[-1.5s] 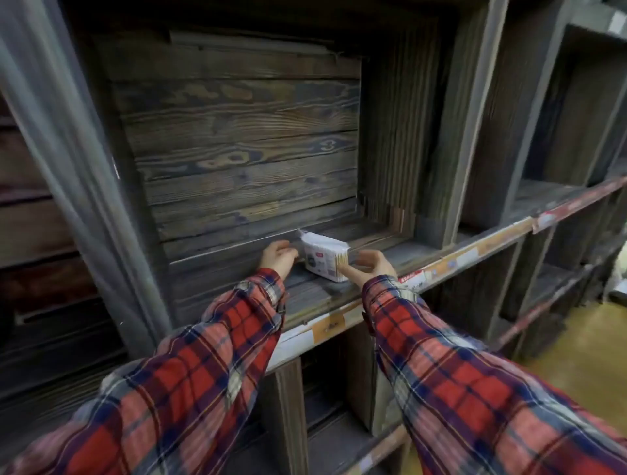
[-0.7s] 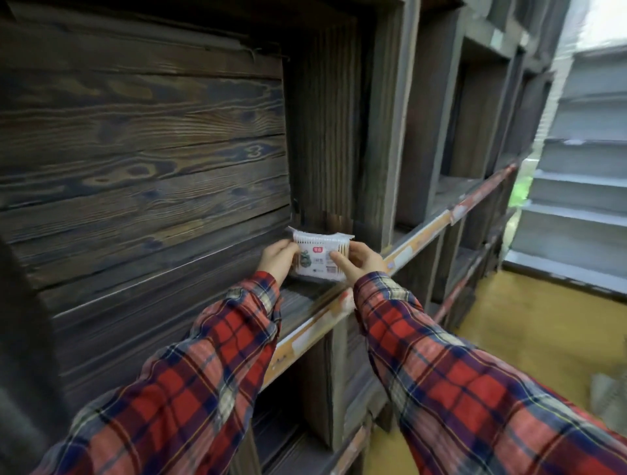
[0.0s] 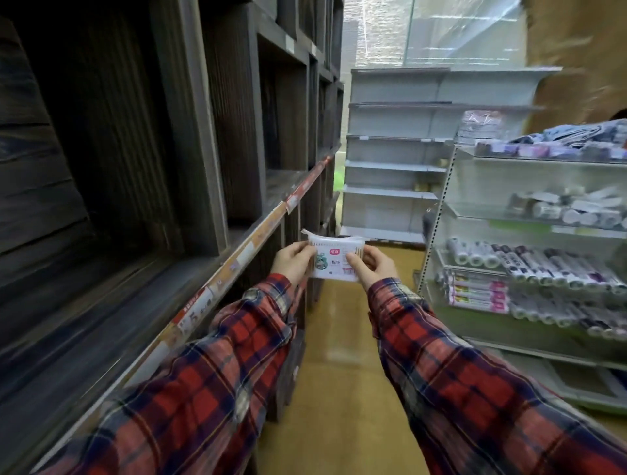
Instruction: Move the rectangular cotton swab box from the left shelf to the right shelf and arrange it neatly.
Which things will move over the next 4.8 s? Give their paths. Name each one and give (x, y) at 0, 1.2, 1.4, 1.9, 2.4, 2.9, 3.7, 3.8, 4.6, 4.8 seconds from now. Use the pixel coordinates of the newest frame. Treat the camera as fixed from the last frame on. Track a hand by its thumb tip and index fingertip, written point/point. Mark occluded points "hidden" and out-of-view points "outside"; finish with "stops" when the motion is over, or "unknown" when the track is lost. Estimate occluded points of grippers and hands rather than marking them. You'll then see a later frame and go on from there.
rectangular cotton swab box: (335, 258) (502, 250) (516, 246) (533, 237) (526, 218) (519, 211) (516, 201) (515, 201) (489, 198) (485, 197)
left hand: (312, 250)/(315, 246) (484, 241)/(478, 238) (500, 238)/(493, 236) (518, 229)/(510, 228) (513, 211)/(509, 211) (506, 206)/(501, 206) (507, 197)/(501, 197) (508, 198)/(501, 197) (484, 198)/(477, 195) (480, 197)/(473, 193)
right hand: (345, 256)/(349, 251) (521, 247)/(520, 247) (534, 241)/(531, 241) (550, 231)/(548, 232) (537, 214)/(538, 215) (529, 206)/(531, 205) (522, 201)/(525, 197) (522, 201)/(524, 197) (497, 199)/(499, 195) (492, 200)/(494, 195)

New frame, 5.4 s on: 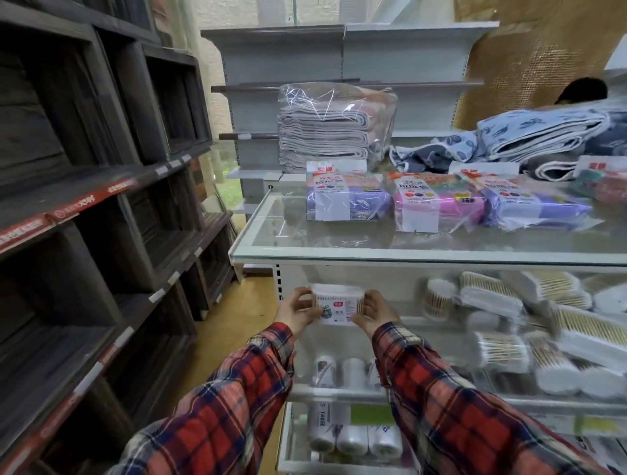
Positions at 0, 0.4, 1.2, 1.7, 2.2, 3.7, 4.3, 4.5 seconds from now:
rectangular cotton swab box: (338, 305) (334, 296) (332, 298) (331, 298) (331, 298) (330, 294) stops
rectangular cotton swab box: (542, 285) (542, 285) (542, 285) (542, 285) (542, 285) (542, 278) (555, 274) (533, 272)
left hand: (323, 311)/(316, 294) (317, 304)/(311, 289) (314, 307)/(308, 293) (319, 308)/(311, 295) (323, 309)/(310, 295) (531, 296)/(513, 272) (522, 292)/(498, 267) (503, 282)/(482, 264)
right hand: (352, 319)/(359, 299) (349, 313)/(354, 294) (345, 310)/(348, 297) (346, 313)/(350, 295) (355, 315)/(360, 293) (531, 287)/(564, 269) (543, 278)/(574, 267) (549, 263)/(568, 264)

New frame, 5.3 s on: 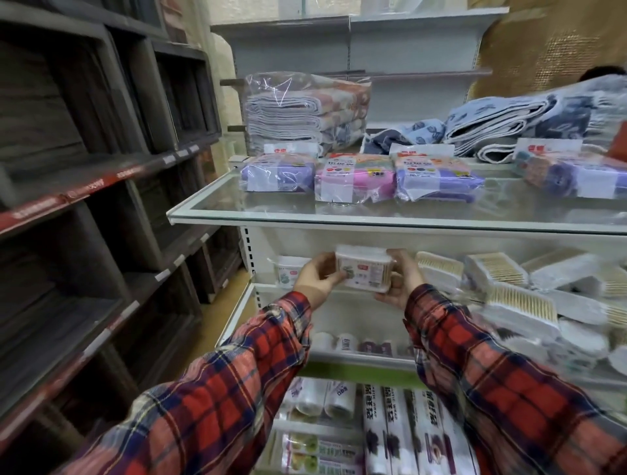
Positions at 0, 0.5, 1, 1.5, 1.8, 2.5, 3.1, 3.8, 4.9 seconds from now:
rectangular cotton swab box: (363, 268) (346, 276) (310, 289) (291, 286) stops
left hand: (344, 275)/(337, 259) (328, 281)/(324, 269) (295, 294)/(292, 282) (277, 294)/(273, 282) (274, 292)/(271, 277) (278, 293)/(275, 277) (276, 273)/(257, 250) (327, 266)/(316, 239) (420, 272)/(414, 259)
right hand: (384, 254)/(376, 268) (375, 252)/(364, 265) (326, 294)/(332, 282) (307, 293)/(314, 281) (304, 293)/(312, 281) (304, 298)/(314, 280) (322, 286)/(333, 270) (366, 275)/(375, 259) (439, 287)/(453, 256)

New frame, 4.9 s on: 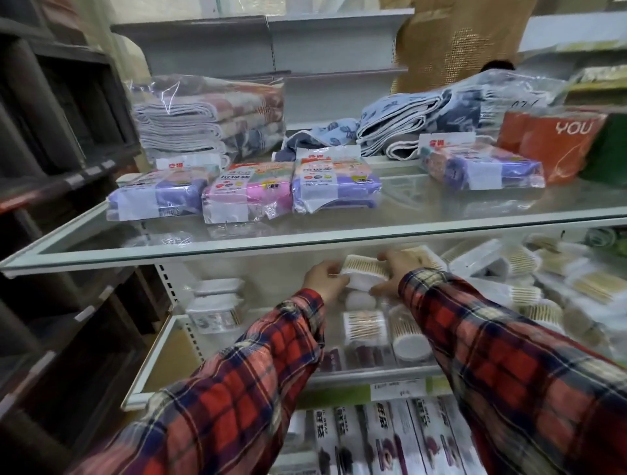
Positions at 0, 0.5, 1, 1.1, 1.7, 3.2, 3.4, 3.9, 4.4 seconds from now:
rectangular cotton swab box: (364, 271) (353, 266) (302, 304) (295, 308) (281, 317) (259, 343) (264, 343) (246, 335) (217, 337)
left hand: (346, 279)/(341, 265) (323, 260)/(329, 260) (290, 305)/(280, 301) (283, 308)/(273, 302) (267, 323)/(260, 304) (246, 329)/(256, 339) (247, 335)/(254, 341) (220, 350)/(231, 327) (198, 350)/(202, 325)
right hand: (367, 291)/(378, 257) (362, 282)/(374, 253) (314, 329)/(308, 276) (305, 337)/(304, 278) (295, 315)/(306, 297) (287, 355)/(273, 326) (294, 362)/(278, 336) (279, 329)/(283, 321) (222, 346)/(230, 328)

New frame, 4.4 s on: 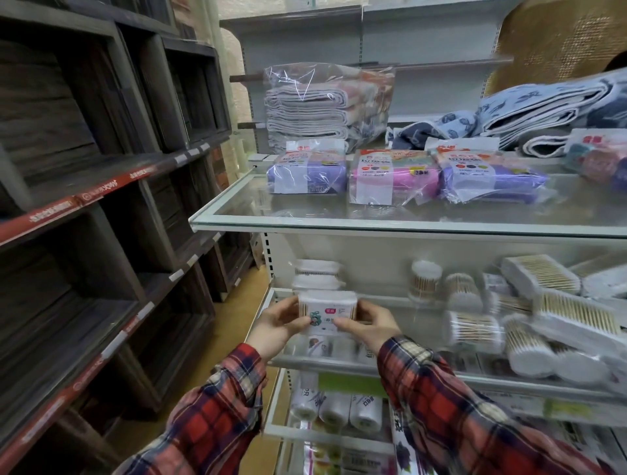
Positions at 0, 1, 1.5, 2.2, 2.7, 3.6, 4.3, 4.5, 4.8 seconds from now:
rectangular cotton swab box: (326, 312) (315, 303) (315, 303) (304, 298) stops
rectangular cotton swab box: (575, 321) (575, 321) (575, 321) (575, 321) (575, 321) (575, 321) (571, 319) (572, 318) (573, 307)
left hand: (309, 321)/(312, 300) (297, 311)/(293, 297) (297, 313)/(292, 296) (288, 297)/(273, 276) (352, 282)/(341, 255) (562, 310)/(533, 276) (569, 327)/(542, 295) (563, 320)/(540, 294) (547, 299)/(540, 283)
right hand: (333, 321)/(339, 307) (323, 316)/(340, 297) (323, 317)/(340, 300) (334, 312)/(352, 291) (379, 287)/(397, 262) (610, 321)/outside (583, 334)/(605, 308) (587, 337)/(603, 310) (588, 330)/(602, 300)

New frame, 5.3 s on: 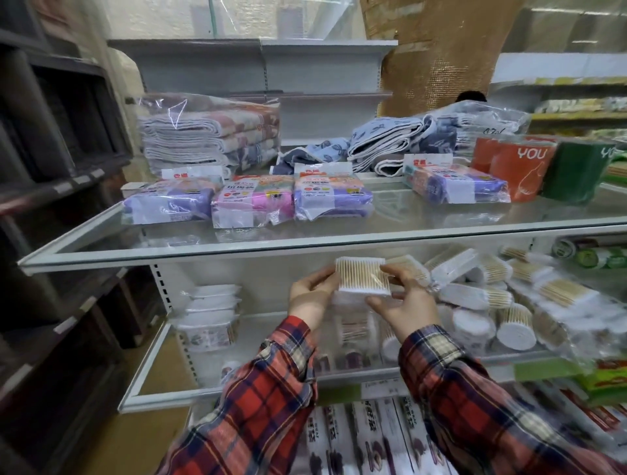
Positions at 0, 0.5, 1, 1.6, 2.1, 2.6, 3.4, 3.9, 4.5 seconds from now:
rectangular cotton swab box: (362, 276) (288, 290) (258, 296) (245, 311) (241, 319) (235, 317) (225, 354) (225, 333) (211, 345)
left hand: (341, 277)/(338, 268) (265, 298)/(261, 283) (238, 301)/(227, 295) (227, 318)/(225, 304) (221, 329)/(220, 308) (173, 313)/(196, 324) (207, 336)/(219, 348) (197, 326)/(203, 319) (190, 350)/(181, 337)
right hand: (369, 301)/(379, 268) (297, 314)/(301, 280) (264, 322)/(269, 288) (260, 309)/(276, 291) (251, 323)/(260, 309) (250, 333)/(255, 303) (251, 362)/(236, 333) (256, 320)/(255, 318) (223, 353)/(225, 334)

